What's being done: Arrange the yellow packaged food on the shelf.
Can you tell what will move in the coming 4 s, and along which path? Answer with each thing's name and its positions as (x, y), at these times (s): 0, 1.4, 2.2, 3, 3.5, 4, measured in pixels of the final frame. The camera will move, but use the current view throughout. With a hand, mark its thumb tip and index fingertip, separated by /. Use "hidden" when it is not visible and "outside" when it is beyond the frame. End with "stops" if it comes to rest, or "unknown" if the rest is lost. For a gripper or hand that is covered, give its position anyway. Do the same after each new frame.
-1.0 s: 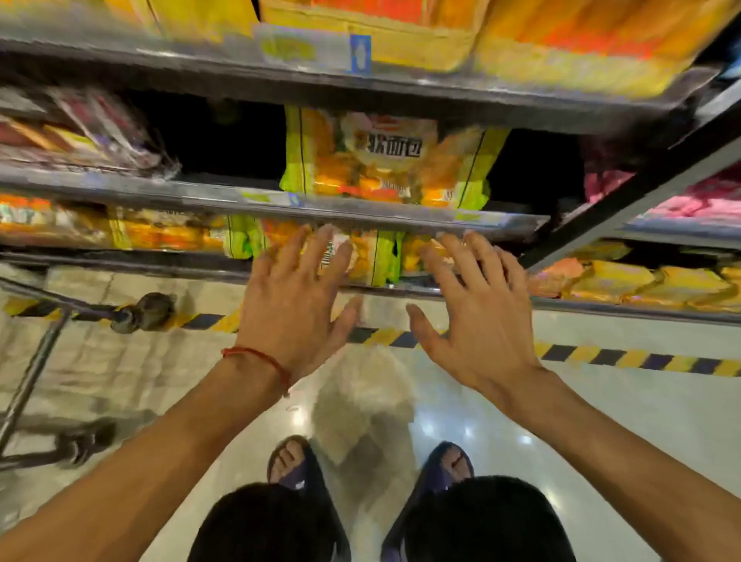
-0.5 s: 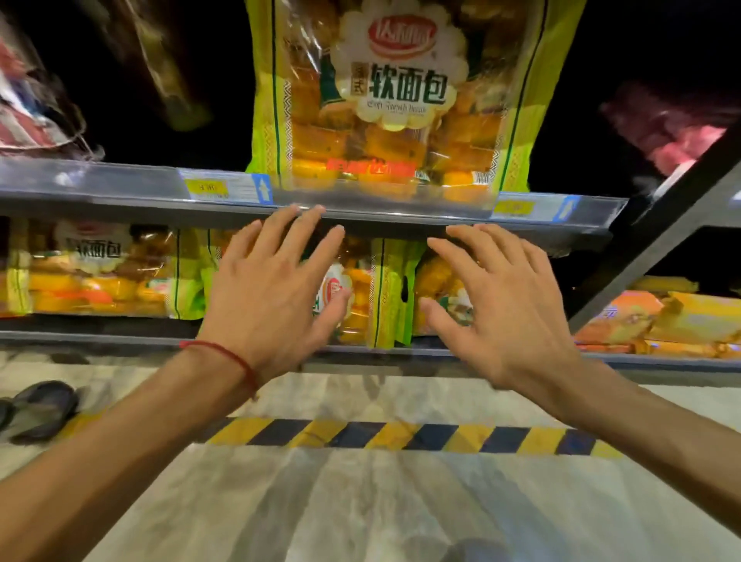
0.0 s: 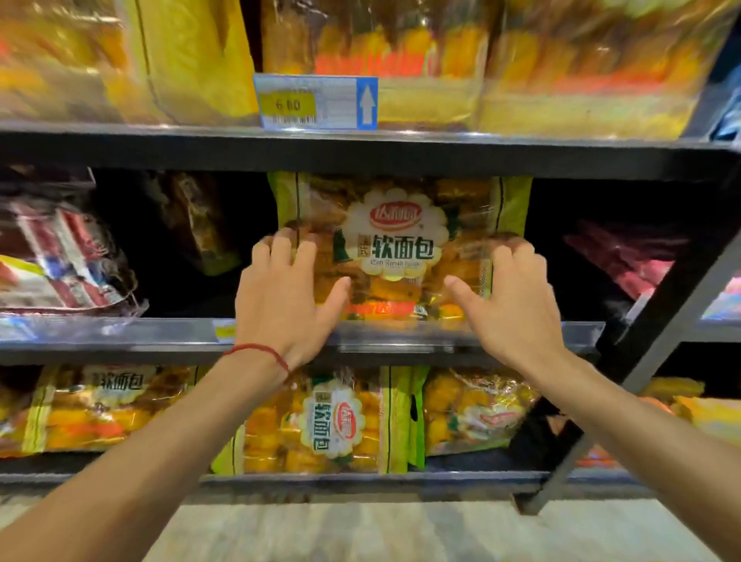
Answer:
left hand: (346, 275)/(306, 254) (380, 257)/(322, 290) (365, 271)/(356, 252) (378, 284)/(364, 250) (382, 284)/(370, 259) (365, 289)/(344, 242)
right hand: (449, 277)/(486, 265) (419, 262)/(507, 243) (425, 269)/(452, 235) (418, 282)/(429, 247) (425, 287)/(429, 256) (447, 297)/(460, 259)

